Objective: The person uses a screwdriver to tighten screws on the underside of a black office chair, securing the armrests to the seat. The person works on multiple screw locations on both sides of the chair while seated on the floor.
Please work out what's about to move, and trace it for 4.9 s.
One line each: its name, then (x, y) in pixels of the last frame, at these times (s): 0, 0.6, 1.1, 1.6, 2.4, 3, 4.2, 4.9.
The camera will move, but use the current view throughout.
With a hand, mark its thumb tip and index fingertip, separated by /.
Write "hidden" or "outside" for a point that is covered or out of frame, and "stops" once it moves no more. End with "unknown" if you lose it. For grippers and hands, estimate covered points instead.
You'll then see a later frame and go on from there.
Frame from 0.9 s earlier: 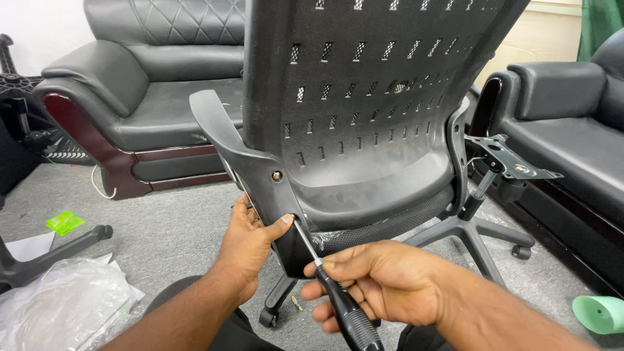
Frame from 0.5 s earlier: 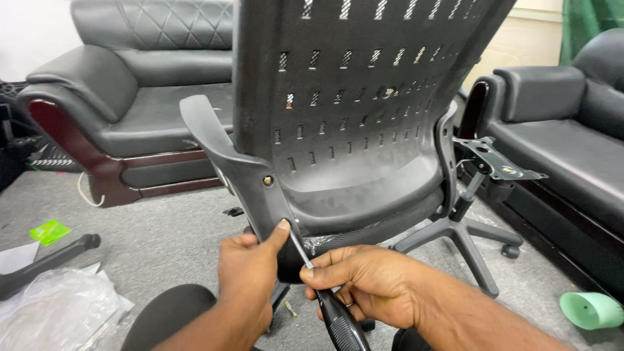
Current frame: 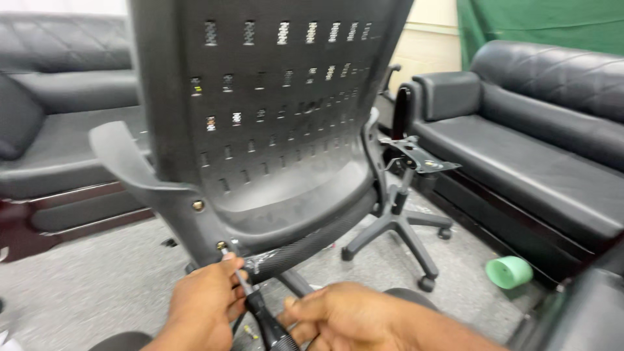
black-handled screwdriver: (256, 304) (246, 305) (248, 298) (245, 299) (242, 305) (257, 302) (366, 243) (365, 259)
black office chair with perforated backrest: (281, 162) (281, 162) (281, 162) (281, 162) (281, 162) (281, 162) (252, 170) (242, 171)
left hand: (233, 256)/(238, 264) (228, 255)/(240, 265) (233, 255)/(239, 272) (230, 253)/(242, 270) (218, 259)/(232, 264) (219, 254)/(228, 264) (212, 227)/(191, 215) (318, 217)/(311, 225)
right hand: (289, 302)/(288, 323) (282, 305)/(267, 327) (250, 316)/(256, 333) (251, 315)/(258, 332) (253, 283)/(228, 316) (257, 304)/(256, 318) (367, 238)/(358, 248) (364, 257)/(358, 267)

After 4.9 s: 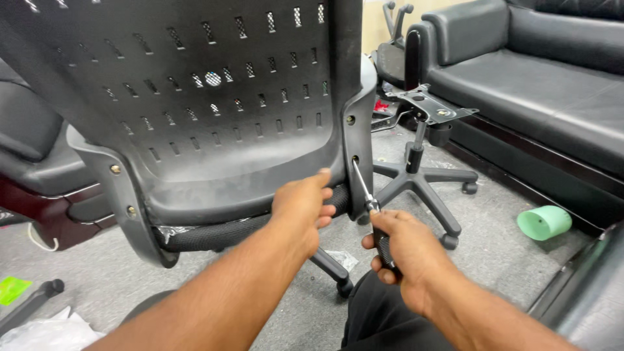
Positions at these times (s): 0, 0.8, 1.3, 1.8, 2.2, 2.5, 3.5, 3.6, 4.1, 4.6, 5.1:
black-handled screwdriver: (374, 213) (366, 212) (361, 216) (364, 208) (366, 207) (369, 206) (376, 193) (378, 198) (371, 198) (387, 195) (388, 197)
left hand: (324, 175)/(320, 184) (311, 154)/(333, 181) (309, 165)/(321, 182) (318, 171)/(317, 180) (317, 178)/(325, 178) (312, 173)/(329, 190) (312, 171)/(328, 191) (323, 167)/(330, 190) (359, 169)/(352, 171) (355, 162)/(347, 168) (346, 168)/(340, 172)
right hand: (373, 210)/(368, 222) (373, 208)/(362, 223) (373, 217)/(360, 230) (375, 206)/(356, 212) (376, 202)/(356, 208) (375, 198)/(360, 207) (377, 193)/(377, 202) (399, 187)/(381, 197) (392, 190)/(375, 205) (390, 203)/(401, 209) (395, 210)/(401, 213)

